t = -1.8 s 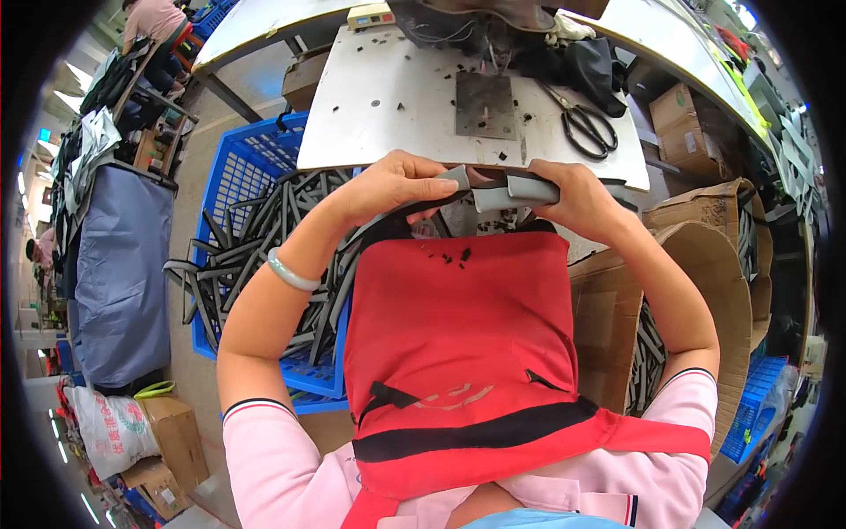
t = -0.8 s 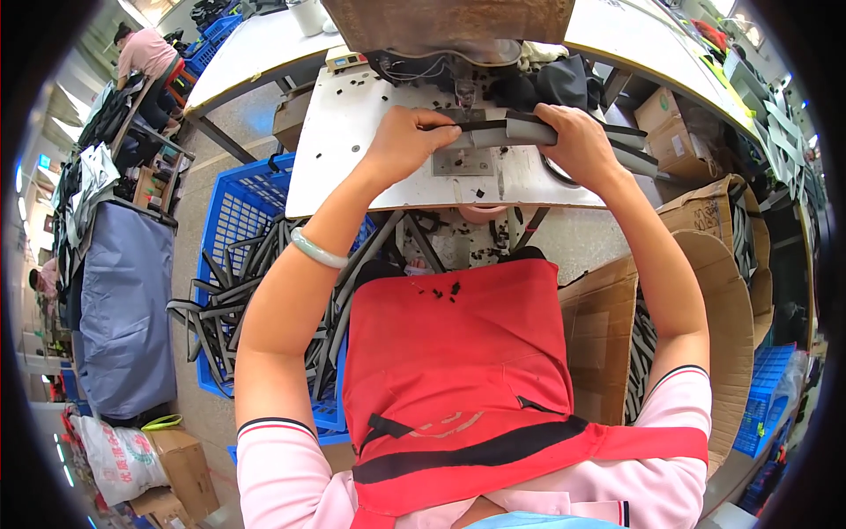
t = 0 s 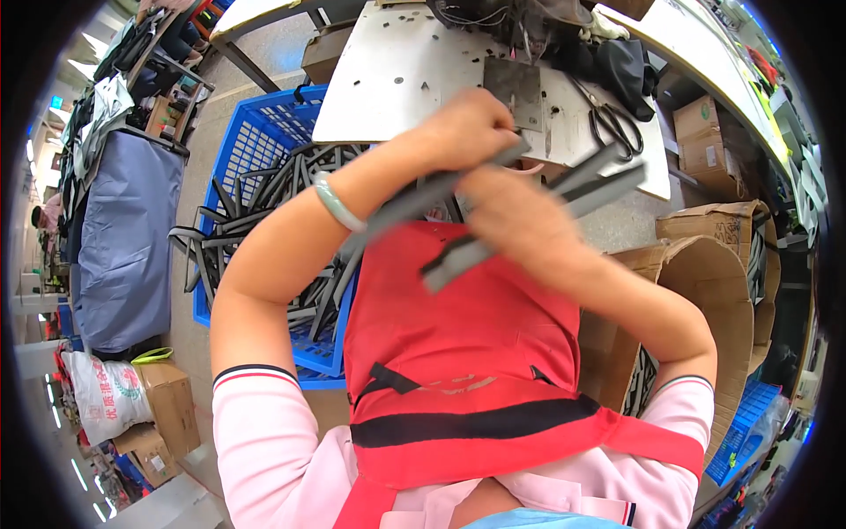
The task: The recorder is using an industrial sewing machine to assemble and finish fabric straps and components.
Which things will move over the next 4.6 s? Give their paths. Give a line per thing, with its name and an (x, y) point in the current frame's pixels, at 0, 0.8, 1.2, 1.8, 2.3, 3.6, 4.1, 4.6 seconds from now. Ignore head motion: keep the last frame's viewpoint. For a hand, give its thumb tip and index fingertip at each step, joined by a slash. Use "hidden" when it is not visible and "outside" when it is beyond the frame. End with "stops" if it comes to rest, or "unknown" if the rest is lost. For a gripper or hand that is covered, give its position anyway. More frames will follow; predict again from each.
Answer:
long chain of grey and black straps: (430, 193) (462, 201) (493, 106) (483, 63) (516, 178) (498, 73) (483, 178) (476, 177)
bunch of grey and black straps: (535, 222) (562, 217) (610, 136) (602, 93) (532, 210) (632, 113) (557, 218) (613, 175)
left hand: (513, 139)/(507, 136) (477, 185)/(472, 189) (506, 104)/(498, 98) (514, 59)/(511, 62) (557, 147)/(546, 145) (515, 68)/(508, 70) (539, 134)/(526, 134) (469, 164)/(466, 178)
right hand: (491, 228)/(479, 217) (546, 244)/(547, 206) (596, 150)/(604, 115) (589, 104)/(595, 76) (452, 222)/(448, 207) (609, 119)/(617, 79) (507, 224)/(498, 215) (606, 196)/(607, 153)

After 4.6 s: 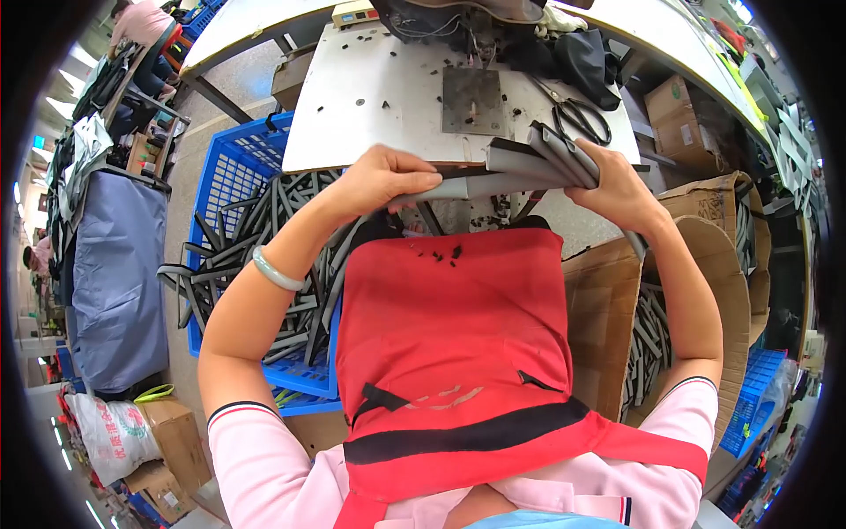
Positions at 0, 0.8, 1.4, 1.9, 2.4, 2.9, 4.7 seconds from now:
long chain of grey and black straps: (443, 189) (452, 88) (397, 125) (418, 226) (454, 138) (460, 91) (475, 343)
bunch of grey and black straps: (582, 169) (596, 101) (572, 132) (554, 183) (610, 128) (613, 99) hidden
left hand: (434, 178)/(434, 191) (454, 79)/(446, 82) (439, 96)/(429, 95) (442, 203)/(425, 232) (465, 139)/(464, 140) (474, 88)/(465, 87) (494, 322)/(495, 315)
right hand: (576, 191)/(573, 147) (587, 120)/(582, 93) (576, 164)/(567, 129) (560, 205)/(556, 181) (607, 160)/(605, 137) (603, 124)/(606, 109) (470, 360)/(466, 339)

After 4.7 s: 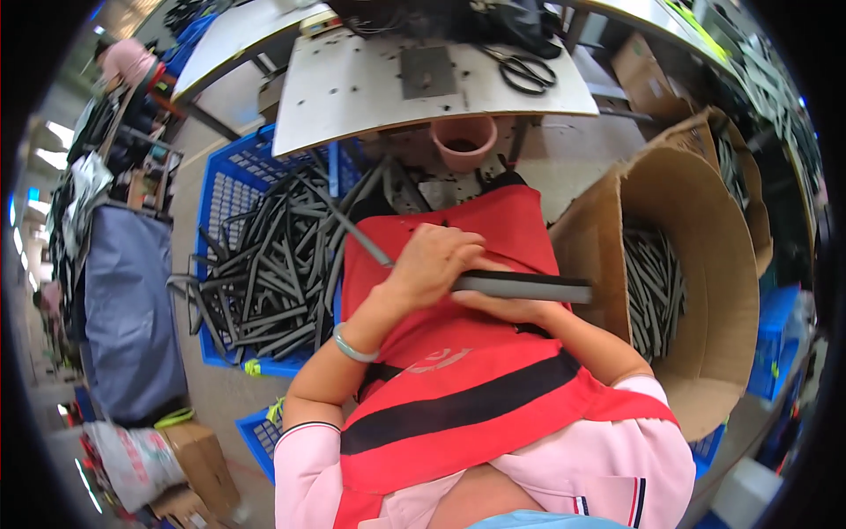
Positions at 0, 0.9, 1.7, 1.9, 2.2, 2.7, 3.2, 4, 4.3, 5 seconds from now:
long chain of grey and black straps: (463, 279) (419, 251) (415, 71) (415, 69) (411, 62) (411, 144) (396, 134) (411, 64) (410, 57) (385, 175)
bunch of grey and black straps: hidden hidden hidden hidden hidden (440, 162) (513, 104) (519, 53) (518, 43) (475, 156)
left hand: (475, 251)/(477, 249) (442, 243)/(441, 247) (415, 64)/(414, 69) (417, 61)/(415, 66) (415, 51)/(416, 56) (451, 97)/(445, 97) (410, 110)/(412, 132) (418, 53)/(416, 57) (417, 46)/(418, 48) (453, 100)/(447, 117)
right hand: (461, 299)/(455, 280) (451, 270)/(431, 222) (476, 74)/(475, 56) (475, 70)/(471, 49) (471, 61)/(467, 41) (408, 191)/(398, 181) (492, 117)/(482, 91) (496, 60)/(495, 38) (492, 52)/(487, 28) (430, 188)/(428, 180)

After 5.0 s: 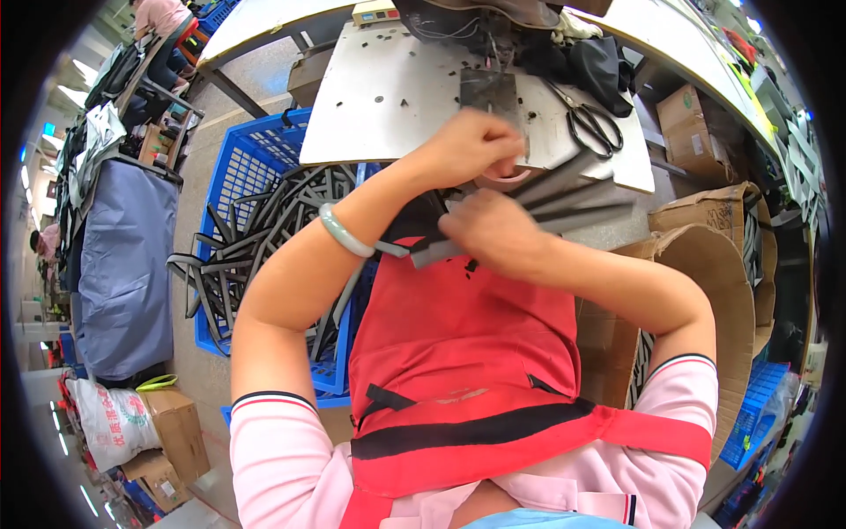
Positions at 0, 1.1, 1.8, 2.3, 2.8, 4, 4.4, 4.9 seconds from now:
long chain of grey and black straps: (423, 218) (451, 93) (447, 86) (451, 85) (440, 68) (424, 204) (397, 251) (452, 130)
bunch of grey and black straps: (522, 216) (587, 106) (581, 93) (585, 88) (585, 75) (537, 219) (537, 235) (597, 143)
left hand: (517, 153)/(503, 167) (448, 82)/(443, 83) (446, 77)/(442, 78) (447, 71)/(445, 72) (429, 57)/(427, 58) (454, 170)/(446, 170) (504, 185)/(493, 194) (447, 127)/(442, 120)
right hand: (468, 240)/(468, 231) (560, 117)/(572, 78) (559, 111)/(574, 65) (562, 107)/(578, 61) (570, 95)/(583, 56) (526, 228)/(508, 206) (489, 239)/(480, 229) (575, 165)/(586, 110)

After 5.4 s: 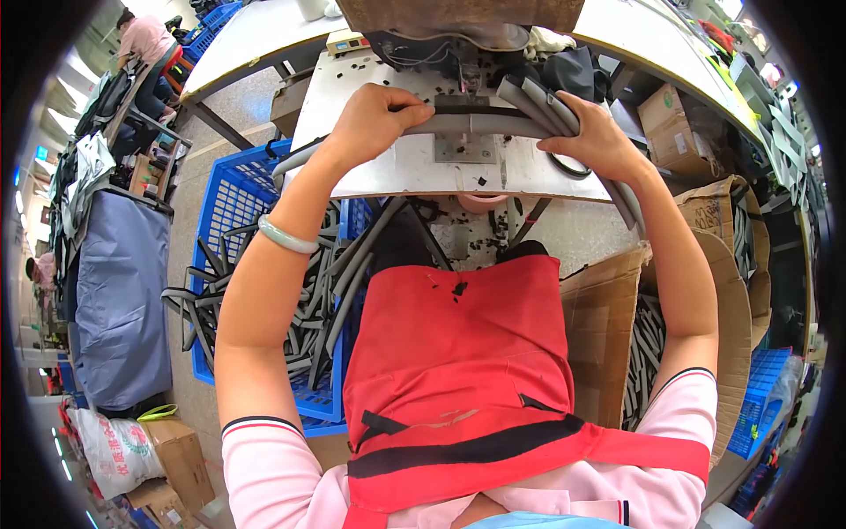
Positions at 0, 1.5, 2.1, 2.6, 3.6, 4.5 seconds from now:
long chain of grey and black straps: (436, 122) (429, 272) (382, 266) (460, 353) (455, 125) (453, 230)
bunch of grey and black straps: (571, 124) (727, 276) hidden hidden hidden hidden
left hand: (427, 112)/(420, 114) (379, 263)/(377, 255) (347, 295)/(338, 309) (436, 355)/(435, 357) (458, 119)/(451, 119) (511, 175)/(498, 170)
right hand: (544, 148)/(557, 95) (712, 289)/(726, 279) (687, 321)/(706, 306) (477, 359)/(477, 339) (515, 137)/(514, 108) (411, 280)/(411, 273)

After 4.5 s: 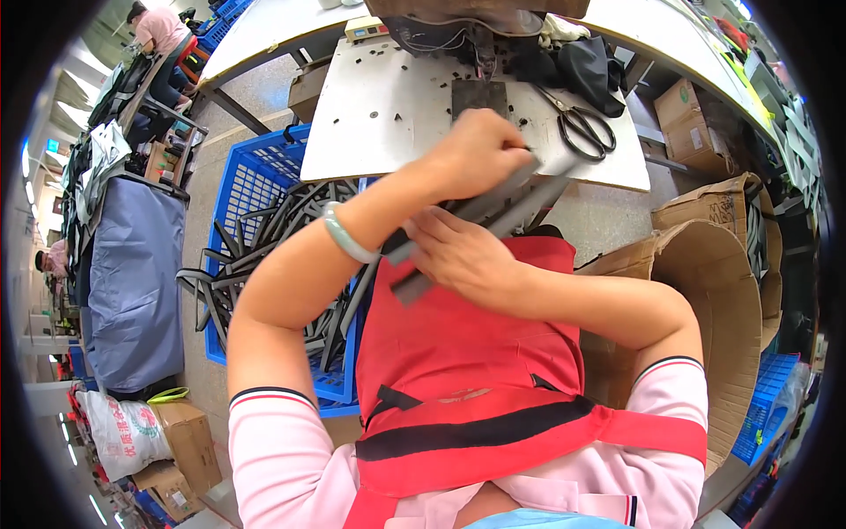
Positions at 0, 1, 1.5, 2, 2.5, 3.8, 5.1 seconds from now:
long chain of grey and black straps: (469, 208) (477, 115) (471, 98) (466, 193) (447, 201) (411, 191) (464, 123)
bunch of grey and black straps: (486, 235) (592, 121) (582, 104) (507, 214) (570, 169) (547, 205) (604, 124)
left hand: (527, 156)/(515, 151) (488, 109)/(481, 113) (475, 92)/(472, 95) (524, 143)/(512, 140) (462, 187)/(460, 205) (482, 130)/(475, 122) (466, 115)/(457, 116)
right hand: (427, 256)/(427, 249) (556, 138)/(564, 102) (545, 120)/(552, 82) (457, 236)/(448, 224) (540, 196)/(557, 163) (525, 208)/(511, 183) (587, 146)/(596, 96)

